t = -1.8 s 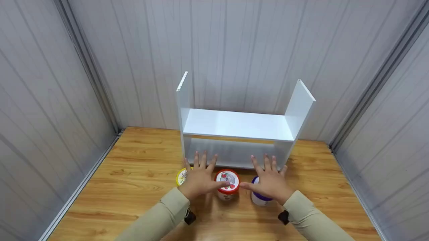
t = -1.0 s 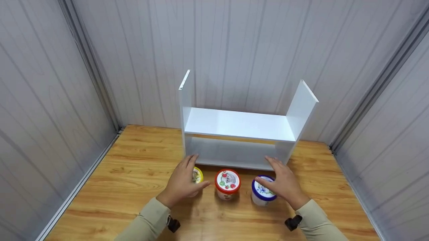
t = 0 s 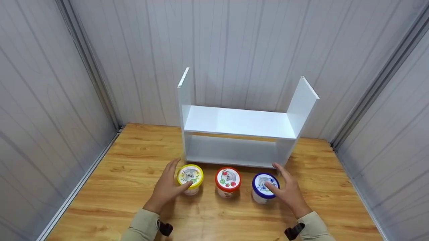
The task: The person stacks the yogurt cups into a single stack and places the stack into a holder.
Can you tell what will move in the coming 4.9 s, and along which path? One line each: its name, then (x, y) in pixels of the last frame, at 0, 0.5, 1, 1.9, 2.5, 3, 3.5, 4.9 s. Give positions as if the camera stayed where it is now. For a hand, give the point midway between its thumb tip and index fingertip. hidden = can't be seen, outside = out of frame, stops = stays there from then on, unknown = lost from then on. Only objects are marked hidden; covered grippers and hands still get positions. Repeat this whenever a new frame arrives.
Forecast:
yogurt cup with blue lid: (264, 188) (264, 188) (264, 188) (264, 187) (264, 187) (266, 186) (267, 182) (265, 172)
right hand: (267, 172) (268, 175) (268, 178) (267, 181) (267, 184) (268, 183) (269, 179) (268, 169)

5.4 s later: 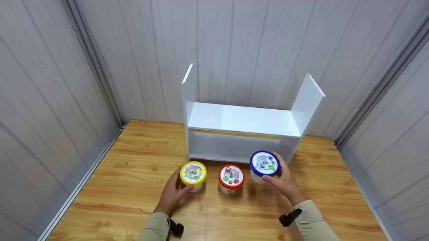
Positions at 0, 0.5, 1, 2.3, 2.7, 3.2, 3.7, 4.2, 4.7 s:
yogurt cup with blue lid: (263, 167) (258, 164) (252, 163) (233, 162) (229, 161) (223, 162) (217, 161) (212, 162) (209, 163)
right hand: (266, 163) (260, 160) (254, 158) (235, 156) (232, 156) (226, 156) (220, 156) (215, 157) (212, 157)

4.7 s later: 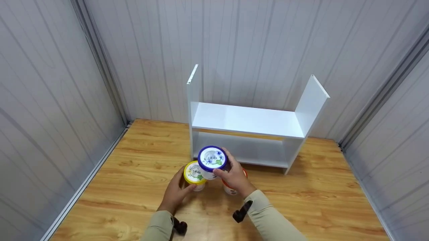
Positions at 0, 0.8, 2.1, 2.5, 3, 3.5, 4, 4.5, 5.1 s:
yogurt cup with blue lid: (212, 162) (208, 163) (199, 162) stops
right hand: (216, 157) (211, 158) (202, 156) (201, 156) (200, 156) (200, 156) (200, 157) (205, 157) (222, 155)

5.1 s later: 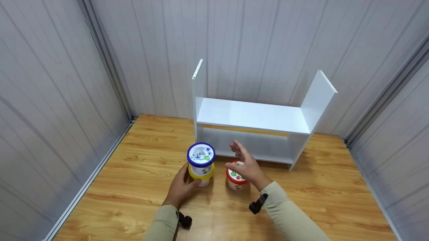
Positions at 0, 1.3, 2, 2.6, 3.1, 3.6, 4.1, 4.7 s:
right hand: (227, 151) (242, 164) (242, 169) (242, 171) (240, 171) (241, 171) stops

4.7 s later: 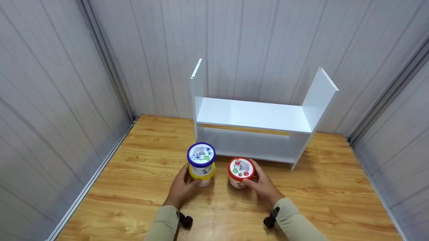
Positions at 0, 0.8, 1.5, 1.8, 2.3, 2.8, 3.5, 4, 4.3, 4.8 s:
yogurt cup with red lid: (241, 171) (240, 168) (240, 164) (239, 163) (239, 160) (238, 158) (238, 155) (238, 152) (237, 151) (238, 146)
right hand: (244, 168) (245, 164) (244, 159) (243, 158) (243, 157) (242, 153) (242, 150) (241, 148) (242, 146) (242, 141)

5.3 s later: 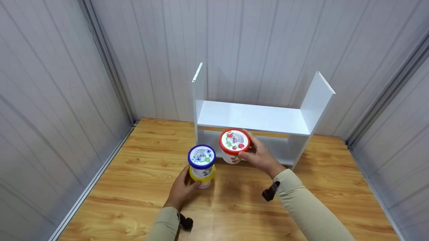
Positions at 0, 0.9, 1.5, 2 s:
yogurt cup with red lid: (234, 145) (228, 142) (224, 141) (220, 140)
right hand: (238, 140) (231, 137) (227, 136) (223, 135)

